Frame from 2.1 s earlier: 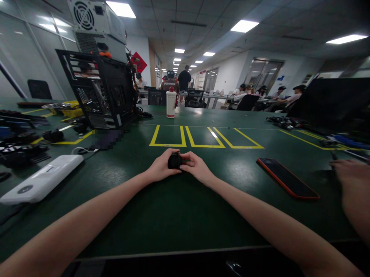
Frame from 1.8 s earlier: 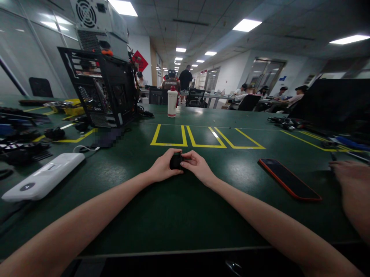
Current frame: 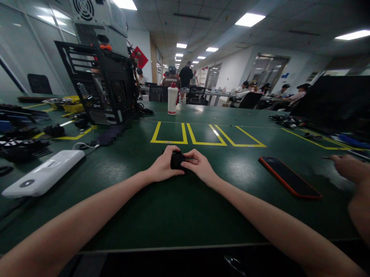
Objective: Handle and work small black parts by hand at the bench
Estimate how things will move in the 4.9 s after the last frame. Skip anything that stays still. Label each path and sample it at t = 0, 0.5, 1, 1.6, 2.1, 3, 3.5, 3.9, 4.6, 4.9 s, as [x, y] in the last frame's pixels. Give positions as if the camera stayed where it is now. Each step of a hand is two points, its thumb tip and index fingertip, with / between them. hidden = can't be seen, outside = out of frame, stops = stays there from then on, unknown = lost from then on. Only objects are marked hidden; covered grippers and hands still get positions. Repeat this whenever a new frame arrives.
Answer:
right hand: [183, 165]/[185, 158] [185, 160]/[184, 156] [184, 163]/[184, 155] [184, 164]/[184, 155] [184, 162]/[182, 153] stops

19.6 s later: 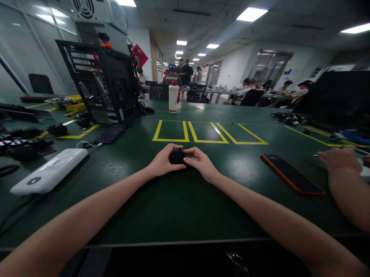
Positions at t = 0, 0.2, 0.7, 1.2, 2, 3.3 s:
left hand: [185, 167]/[183, 148] [185, 167]/[183, 148] [185, 167]/[183, 148] [185, 167]/[183, 148] [185, 167]/[183, 148] [181, 159]/[182, 149]

